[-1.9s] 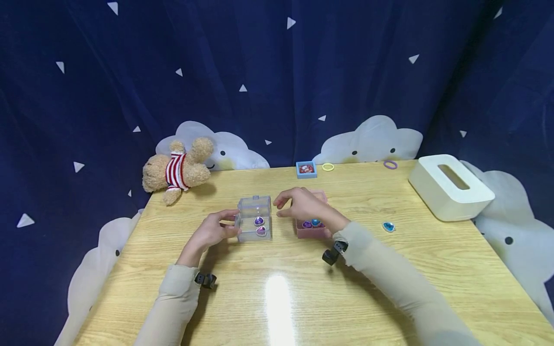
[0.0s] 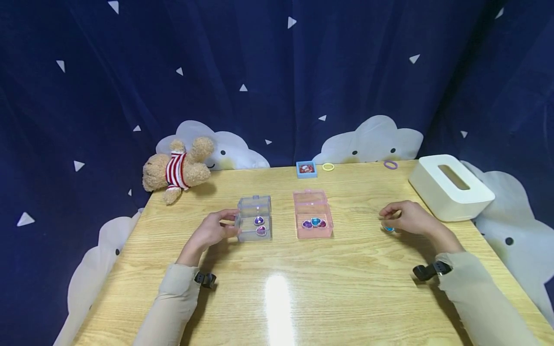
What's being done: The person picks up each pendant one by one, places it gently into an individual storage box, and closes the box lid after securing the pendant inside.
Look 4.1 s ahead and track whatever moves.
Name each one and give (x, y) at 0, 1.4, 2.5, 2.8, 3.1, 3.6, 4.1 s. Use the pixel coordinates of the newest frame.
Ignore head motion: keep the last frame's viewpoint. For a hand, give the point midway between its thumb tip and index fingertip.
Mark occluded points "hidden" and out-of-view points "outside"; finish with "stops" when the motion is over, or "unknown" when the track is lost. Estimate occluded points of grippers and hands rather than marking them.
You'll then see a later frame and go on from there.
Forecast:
blue teardrop gem pendant: (389, 228) (376, 213) (318, 203) (299, 204) (281, 207) (262, 216) (258, 222)
right hand: (383, 219) (375, 215) (319, 204) (300, 205) (282, 210) (263, 218) (259, 224)

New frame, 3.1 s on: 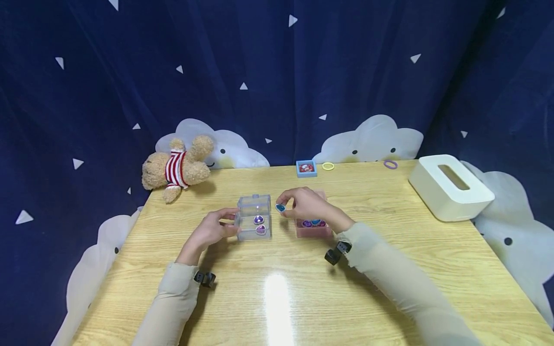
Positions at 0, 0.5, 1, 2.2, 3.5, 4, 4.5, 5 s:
blue teardrop gem pendant: (280, 207) (262, 215) (258, 221) (251, 228) stops
right hand: (282, 209) (263, 217) (259, 224) (260, 223) (269, 202) (268, 201) (270, 196) (273, 190)

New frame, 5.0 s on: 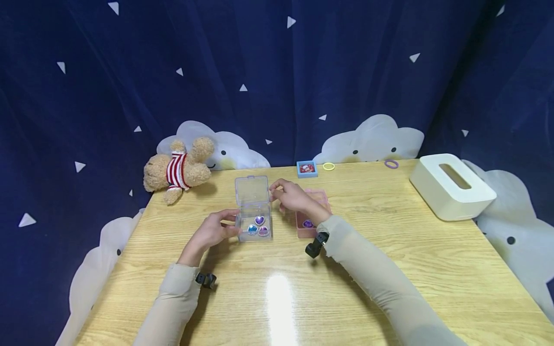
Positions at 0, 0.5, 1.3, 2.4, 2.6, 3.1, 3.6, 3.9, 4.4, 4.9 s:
left hand: (243, 221) (243, 221) (241, 223) (242, 219) (242, 220) (241, 215) (255, 209) (271, 209) (294, 214) (302, 219)
right hand: (274, 191) (272, 192) (268, 205) (269, 209) (269, 210) (276, 201) (300, 191) (313, 188) (326, 189) (329, 195)

